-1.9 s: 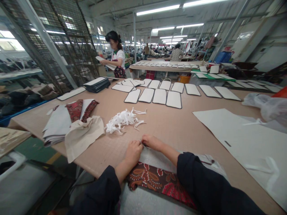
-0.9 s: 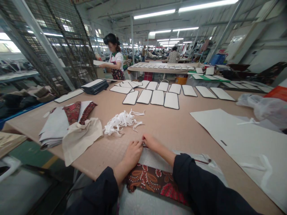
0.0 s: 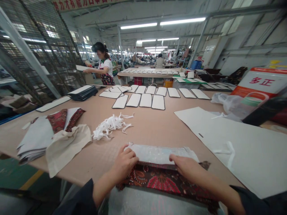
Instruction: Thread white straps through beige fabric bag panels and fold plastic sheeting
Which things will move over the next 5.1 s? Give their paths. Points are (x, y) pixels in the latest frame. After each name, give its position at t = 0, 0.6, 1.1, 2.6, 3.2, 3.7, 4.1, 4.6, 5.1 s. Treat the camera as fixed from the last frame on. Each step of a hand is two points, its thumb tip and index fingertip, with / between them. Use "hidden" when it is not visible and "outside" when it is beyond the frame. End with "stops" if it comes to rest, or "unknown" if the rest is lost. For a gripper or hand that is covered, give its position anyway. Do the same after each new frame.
white strap: hidden hidden hidden (147, 130) (166, 146) (164, 139) (156, 141) (152, 135) (149, 133)
left hand: (137, 161)/(138, 163) (155, 156)/(155, 153) (156, 154)/(156, 150) (128, 130)/(127, 132) (166, 146)/(163, 151) (168, 139)/(167, 146) (156, 133)/(157, 133) (154, 127)/(152, 129) (142, 127)/(139, 129)
right hand: (179, 167)/(172, 165) (166, 153)/(166, 155) (164, 152)/(163, 154) (165, 131)/(167, 133) (174, 143)/(176, 149) (170, 142)/(167, 141) (158, 134)/(160, 136) (150, 132)/(150, 124) (156, 137)/(155, 141)

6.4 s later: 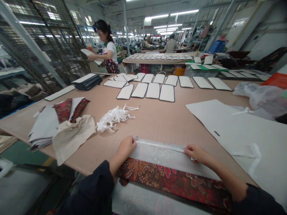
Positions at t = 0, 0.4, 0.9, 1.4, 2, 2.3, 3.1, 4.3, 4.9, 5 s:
floral fabric panel with white backing: (162, 156) (162, 156) (162, 156) (162, 156) (162, 156) (162, 156) (167, 154) (167, 150) (165, 149) (164, 149)
white strap: (161, 146) (160, 145) (165, 146) (171, 146) (165, 144) (163, 143) (168, 146) (163, 143) stops
left hand: (133, 142)/(133, 143) (138, 145)/(138, 145) (144, 148)/(149, 145) (168, 152)/(169, 151) (171, 152)/(177, 149) (172, 153)/(177, 149) (136, 144)/(136, 146) (202, 153)/(202, 152) stops
right hand: (185, 151)/(187, 155) (186, 151)/(187, 154) (188, 152)/(186, 155) (199, 154)/(196, 157) (203, 152)/(205, 158) (205, 151)/(204, 153) (208, 159)/(201, 156) (205, 151)/(204, 150) (203, 148)/(202, 149) (203, 149)/(202, 149)

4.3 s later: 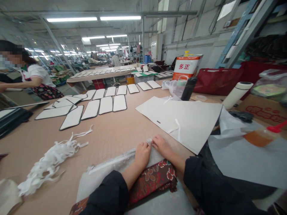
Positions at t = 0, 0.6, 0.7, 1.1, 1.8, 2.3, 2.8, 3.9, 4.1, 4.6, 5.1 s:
floral fabric panel with white backing: (126, 164) (124, 164) (124, 164) (124, 165) (123, 164) (137, 164) (124, 171) (121, 173) (123, 171) (111, 180) (111, 182)
white strap: (120, 159) (120, 159) (120, 160) (119, 160) (118, 159) (134, 152) (123, 159) (122, 163) (123, 161) stops
left hand: (150, 148)/(151, 147) (150, 150)/(151, 146) (150, 150)/(151, 147) (149, 150)/(151, 148) (144, 150)/(144, 149) (131, 159)/(133, 159) (95, 177)/(98, 177) (88, 185)/(91, 182) (87, 185)/(90, 183) (85, 183)/(87, 183) (86, 184)/(87, 183)
right hand: (153, 145)/(152, 144) (153, 142)/(153, 144) (153, 143)/(152, 144) (153, 142)/(152, 143) (152, 146)/(148, 148) (151, 153)/(147, 153) unknown

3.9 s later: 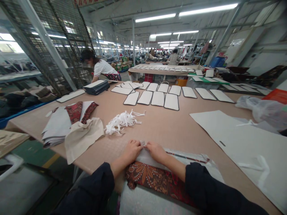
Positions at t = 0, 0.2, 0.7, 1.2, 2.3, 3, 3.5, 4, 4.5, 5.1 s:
floral fabric panel with white backing: (170, 160) (171, 159) (160, 159) (158, 160) (162, 160) (165, 160) (175, 186) stops
floral fabric panel with white backing: hidden hidden hidden hidden hidden hidden (170, 159) (172, 162) (176, 162) (175, 161)
white strap: (173, 153) (174, 152) (176, 153) (175, 152) (177, 153) (160, 148) hidden hidden hidden hidden
left hand: (142, 149)/(143, 149) (141, 149)/(142, 149) (140, 147)/(140, 147) (141, 147)/(140, 148) (143, 148)/(144, 148) (147, 149)/(150, 145) (153, 191)/(150, 188) (168, 157)/(167, 155) (145, 149)/(144, 149) (125, 127)/(126, 119)
right hand: (147, 149)/(145, 150) (148, 148)/(147, 148) (147, 145)/(143, 142) (144, 143)/(142, 145) (155, 150)/(152, 151) (163, 152)/(162, 152) (179, 160)/(176, 159) (175, 157)/(172, 158) (209, 162)/(204, 160) (140, 122)/(141, 123)

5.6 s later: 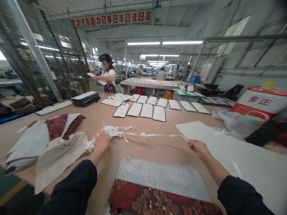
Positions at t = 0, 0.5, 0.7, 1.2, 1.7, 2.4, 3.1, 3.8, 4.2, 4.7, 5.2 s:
white strap: (142, 141) (166, 149) (188, 144) (171, 157) (162, 163) (160, 167) (161, 166) stops
white strap: (126, 136) (139, 137) stops
left hand: (108, 139)/(109, 135) (136, 140)/(138, 135) (131, 137)/(133, 139) (170, 152)/(172, 150) (138, 162)/(136, 166) (128, 163)/(129, 164) (133, 163)/(134, 163) (135, 164)/(145, 162) (139, 165)/(145, 162) (144, 169)/(149, 166) (152, 168)/(159, 166)

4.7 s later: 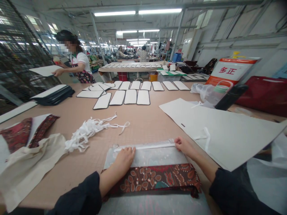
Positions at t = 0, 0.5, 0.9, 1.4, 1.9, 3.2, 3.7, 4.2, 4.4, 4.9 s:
white strap: (147, 147) (147, 146) (144, 147) (144, 146) (147, 148) (142, 146) stops
left hand: (130, 155)/(135, 151) (137, 152)/(144, 148) (149, 151)/(155, 145) (150, 150)/(156, 147) (136, 157)/(136, 157) (172, 145)/(170, 143) (173, 145)/(172, 145) (173, 146)/(174, 144) (173, 147)/(174, 144) (170, 144)/(169, 144)
right hand: (178, 145)/(176, 143) (178, 144)/(174, 141) (178, 144)/(174, 140) (178, 144)/(175, 142) (175, 153)/(168, 151) (180, 144)/(179, 145) (177, 142)/(174, 138) (175, 140)/(175, 142) (175, 141)/(175, 141) (176, 143)/(171, 143)

